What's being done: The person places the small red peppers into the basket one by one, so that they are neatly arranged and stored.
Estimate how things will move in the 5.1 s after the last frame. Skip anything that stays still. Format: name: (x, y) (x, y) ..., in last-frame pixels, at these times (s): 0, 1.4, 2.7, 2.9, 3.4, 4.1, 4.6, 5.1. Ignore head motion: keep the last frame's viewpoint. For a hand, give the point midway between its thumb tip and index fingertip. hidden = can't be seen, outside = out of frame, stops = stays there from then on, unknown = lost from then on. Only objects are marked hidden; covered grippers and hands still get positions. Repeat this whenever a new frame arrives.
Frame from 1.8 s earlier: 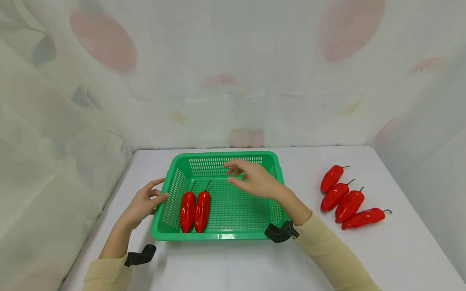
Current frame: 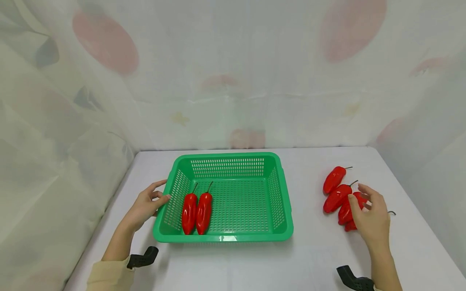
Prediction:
red pepper: (352, 226) (365, 220) (366, 219) (366, 219) (364, 219) (373, 217) (370, 212) (357, 201)
right hand: (352, 191) (383, 214) (380, 211) (377, 211) (374, 210) (383, 208) (379, 200) (362, 189)

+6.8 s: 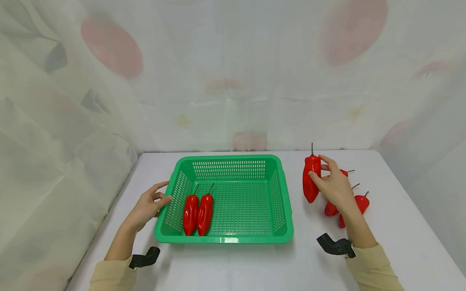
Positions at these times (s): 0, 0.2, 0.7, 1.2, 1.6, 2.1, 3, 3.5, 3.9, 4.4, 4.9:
red pepper: (311, 179) (305, 175) (291, 174) (277, 176) (265, 177) (254, 181) (233, 189) (226, 193) (224, 198) (221, 206) (219, 208)
right hand: (313, 164) (306, 160) (290, 159) (274, 162) (261, 163) (249, 167) (225, 175) (219, 180) (218, 185) (214, 193) (212, 196)

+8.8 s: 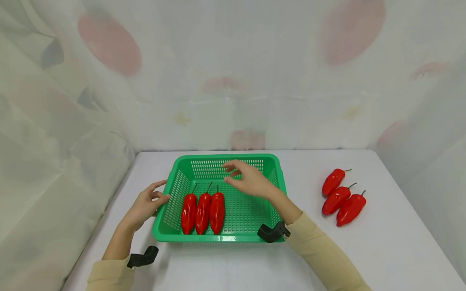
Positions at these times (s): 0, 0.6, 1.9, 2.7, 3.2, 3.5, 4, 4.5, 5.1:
right hand: (219, 174) (236, 176) (304, 178) (346, 185) (362, 189) (364, 194) (363, 199) (360, 202) (358, 202)

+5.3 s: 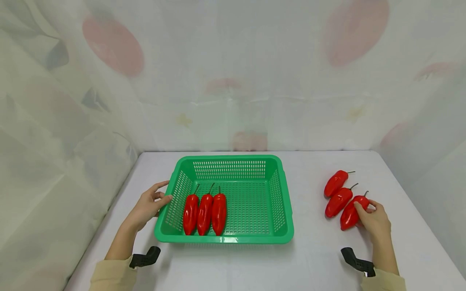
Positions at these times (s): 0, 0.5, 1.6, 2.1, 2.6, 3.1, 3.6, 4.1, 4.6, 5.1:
red pepper: (352, 213) (354, 211) (351, 199) (339, 190) (321, 185) (310, 176) (298, 167) (284, 166) (270, 169) (258, 174)
right hand: (362, 203) (365, 202) (359, 187) (345, 178) (325, 171) (311, 160) (298, 151) (283, 151) (268, 154) (254, 159)

